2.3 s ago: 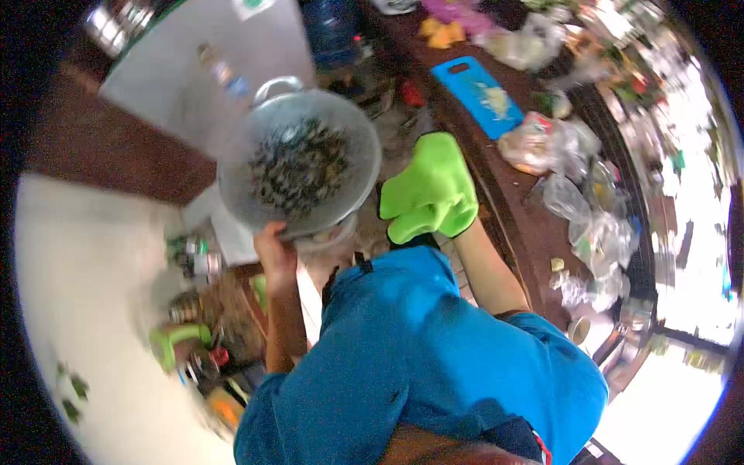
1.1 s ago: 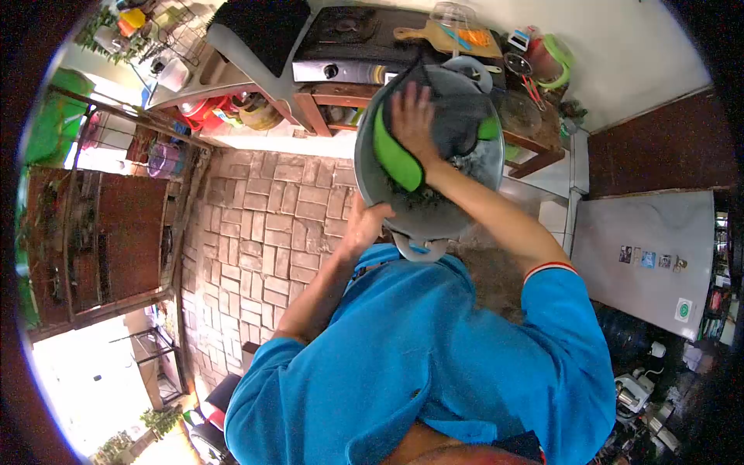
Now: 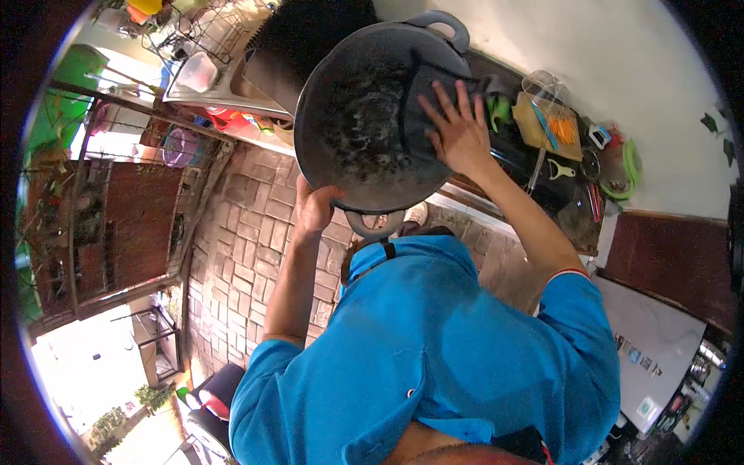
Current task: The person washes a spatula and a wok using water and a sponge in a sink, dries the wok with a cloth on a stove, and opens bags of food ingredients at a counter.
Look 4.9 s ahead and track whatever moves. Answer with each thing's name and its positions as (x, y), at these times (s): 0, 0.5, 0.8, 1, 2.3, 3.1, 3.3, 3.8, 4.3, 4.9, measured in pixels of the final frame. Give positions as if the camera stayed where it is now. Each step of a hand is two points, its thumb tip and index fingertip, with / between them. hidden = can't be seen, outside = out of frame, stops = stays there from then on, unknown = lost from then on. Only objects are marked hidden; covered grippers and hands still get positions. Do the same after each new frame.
gray metal wok: (381, 119) (388, 90) (402, 77) (403, 89) (405, 84) (409, 74) (416, 53) (415, 64) (415, 71) (425, 69)
green and gray cloth: (448, 114) (436, 99) (401, 116) (457, 91) (450, 15) outside (417, 94) (430, 136) (443, 144) (445, 144)
left hand: (337, 191)/(339, 162) (343, 144)/(346, 120) (344, 125)/(347, 102) (344, 132)/(351, 113) (345, 106)/(350, 95) (353, 88)/(355, 74) (363, 61)/(363, 55) (367, 45)/(367, 43) (374, 47)/(377, 47) (389, 38)/(392, 33)
right hand: (425, 138)/(416, 106) (411, 119)/(405, 84) (384, 149)/(369, 112) (419, 115)/(415, 78) (445, 33)/(442, 11) (445, 8)/(457, 5) (386, 103)/(384, 78) (432, 133)/(433, 130) (450, 143)/(450, 141) (454, 145)/(452, 147)

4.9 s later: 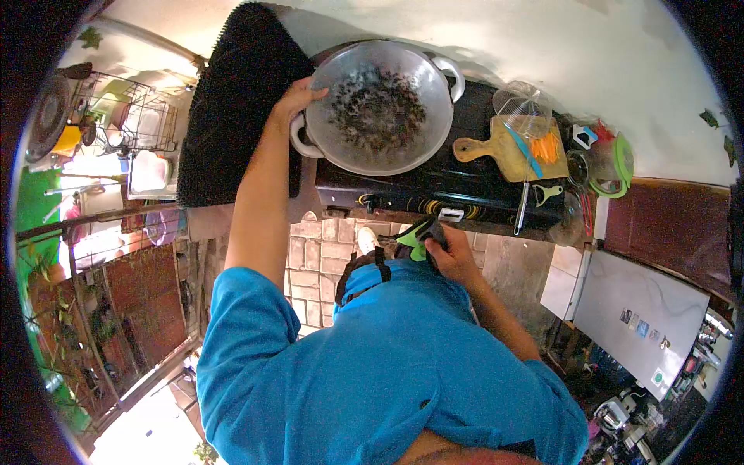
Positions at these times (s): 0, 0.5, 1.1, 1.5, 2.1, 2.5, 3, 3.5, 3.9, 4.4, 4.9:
green and gray cloth: (418, 238) (424, 241) (426, 252) (420, 256) (322, 289) (256, 304) (262, 335) (350, 305) (467, 278) (520, 300) (526, 384)
left hand: (328, 93)/(330, 83) (340, 84)/(333, 71) (329, 79)/(322, 64) (380, 253)/(395, 210) (289, 300)/(284, 263) (249, 310)/(238, 291) (245, 319)/(243, 319) (325, 283)/(333, 276) (447, 278)/(466, 253) (512, 269)/(516, 278) (546, 376)/(542, 377)
right hand: (427, 241)/(426, 237) (432, 244)/(431, 240) (432, 253)/(432, 248) (457, 251)/(449, 231) (359, 283)/(323, 256) (277, 312)/(259, 279) (273, 344)/(265, 312) (386, 313)/(384, 295) (473, 293)/(469, 265) (525, 310)/(526, 304) (516, 389)/(521, 383)

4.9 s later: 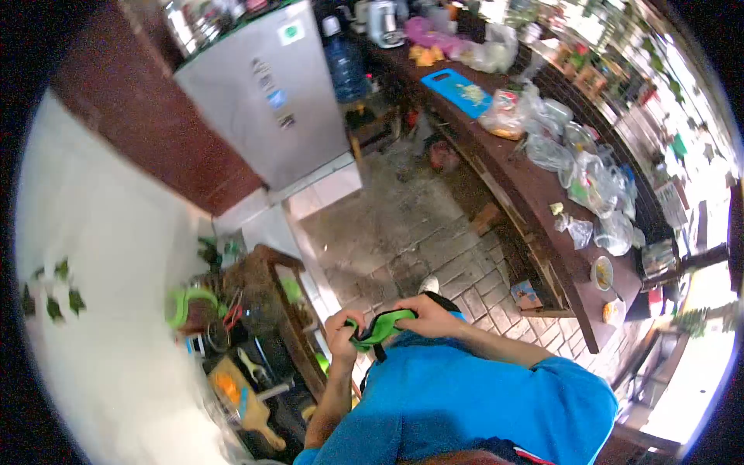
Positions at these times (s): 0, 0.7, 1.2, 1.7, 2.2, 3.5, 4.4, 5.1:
green and gray cloth: (381, 328) (470, 183) (488, 175) (510, 203) (516, 230) (543, 210) (511, 150) (546, 174)
small pale vegetable chunk: (557, 208) (557, 208) (557, 208) (557, 208) (558, 208) (569, 154) (454, 74) (451, 76)
left hand: (352, 325)/(357, 327) (455, 142)/(453, 139) (473, 129)/(476, 129) (505, 155)/(513, 157) (555, 204)/(565, 199) (570, 151)/(570, 144) (452, 76)/(450, 71) (493, 99)/(494, 90)
right hand: (397, 323)/(390, 317) (513, 179)/(515, 175) (519, 165)/(519, 170) (539, 176)/(540, 181) (536, 204)/(536, 210) (564, 187)/(561, 189) (527, 115)/(530, 121) (567, 146)/(576, 147)

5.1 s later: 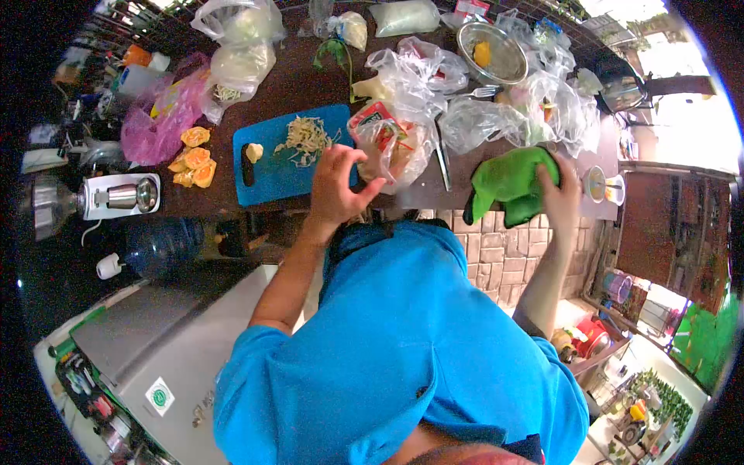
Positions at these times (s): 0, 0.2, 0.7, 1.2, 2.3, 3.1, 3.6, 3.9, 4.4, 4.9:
green and gray cloth: (511, 184) (490, 185) (499, 176) stops
plastic bag with red food packet: (389, 146) (396, 143) (387, 150) (394, 152) (378, 161) (383, 164) (373, 170) (375, 167) (380, 167) (397, 177)
left hand: (378, 176)/(362, 156) (389, 156)/(379, 152) (357, 178)/(355, 174) (365, 175)/(358, 182) (330, 167)/(328, 160) (354, 151)/(346, 145) (323, 167)/(322, 168) (326, 158)/(329, 165) (371, 151)/(363, 147) (390, 144)/(389, 144)
right hand: (544, 169)/(552, 152) (500, 155)/(509, 128) (433, 155)/(431, 140) (450, 138)/(472, 142) (408, 161)/(411, 159) (410, 141)/(407, 139) (408, 166)/(418, 166) (422, 158)/(416, 170) (419, 159)/(419, 160) (424, 150)/(409, 140)

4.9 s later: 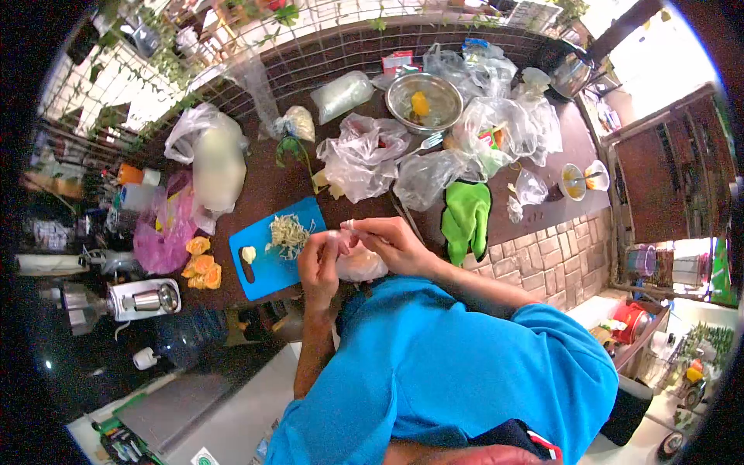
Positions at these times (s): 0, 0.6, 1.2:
left hand: (334, 237)/(336, 236) (370, 240)/(345, 204) (346, 248)/(349, 230)
right hand: (362, 236)/(348, 230) (367, 243)/(358, 238) (366, 260)/(363, 254)

